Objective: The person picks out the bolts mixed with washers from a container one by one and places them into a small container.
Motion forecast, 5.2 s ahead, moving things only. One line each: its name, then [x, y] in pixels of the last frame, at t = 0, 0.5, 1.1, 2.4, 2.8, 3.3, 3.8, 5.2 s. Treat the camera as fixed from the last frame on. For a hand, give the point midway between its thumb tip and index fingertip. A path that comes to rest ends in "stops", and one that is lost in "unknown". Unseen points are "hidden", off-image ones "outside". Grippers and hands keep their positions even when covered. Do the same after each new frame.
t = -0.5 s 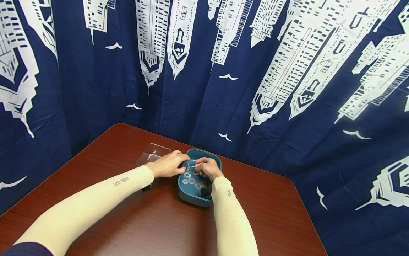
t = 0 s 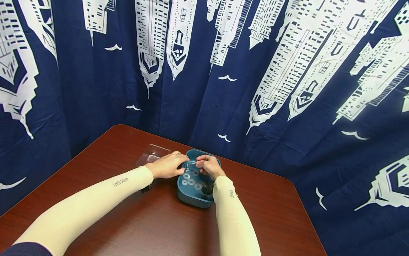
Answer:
small silver bolt: [193, 163] [194, 158] [189, 152] [171, 149] [166, 148] [161, 149] [161, 151] [158, 161]
left hand: [191, 165] [192, 165] [185, 158] [159, 149] [153, 149] [150, 151] stops
right hand: [201, 163] [201, 157] [197, 152] [179, 148] [174, 148] [169, 149] [169, 150] [179, 149]

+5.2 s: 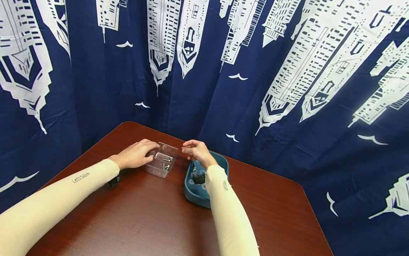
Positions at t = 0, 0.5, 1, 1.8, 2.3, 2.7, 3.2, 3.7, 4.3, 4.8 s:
left hand: [161, 151] [168, 151] [177, 153] [189, 155] [196, 158] [200, 161] stops
right hand: [187, 149] [192, 149] [199, 152] [204, 156] [206, 158] [207, 160] [206, 162] [205, 164] [201, 165] [200, 165]

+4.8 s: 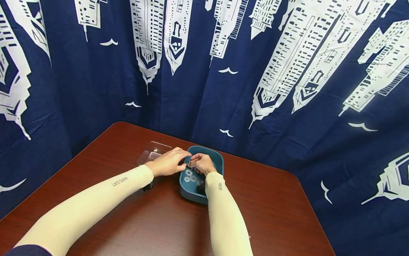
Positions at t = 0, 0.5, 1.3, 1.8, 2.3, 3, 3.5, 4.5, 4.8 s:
small silver bolt: [190, 166] [190, 166] [191, 167] [191, 164] [191, 163] [191, 162] [191, 162] [196, 158] [195, 155]
right hand: [194, 163] [195, 162] [196, 163] [195, 163] [197, 163] [198, 162] [198, 159] [204, 156] [204, 153]

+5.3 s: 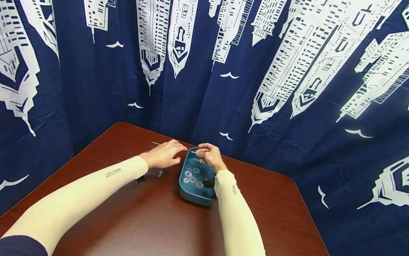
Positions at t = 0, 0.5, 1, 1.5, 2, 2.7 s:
small silver bolt: [194, 152] [189, 149] [182, 148] [178, 149] [176, 148] [171, 147]
left hand: [188, 154] [180, 150] [172, 149] [164, 149] [158, 148] [154, 149]
right hand: [201, 150] [197, 147] [190, 146] [186, 146] [184, 146] [180, 145]

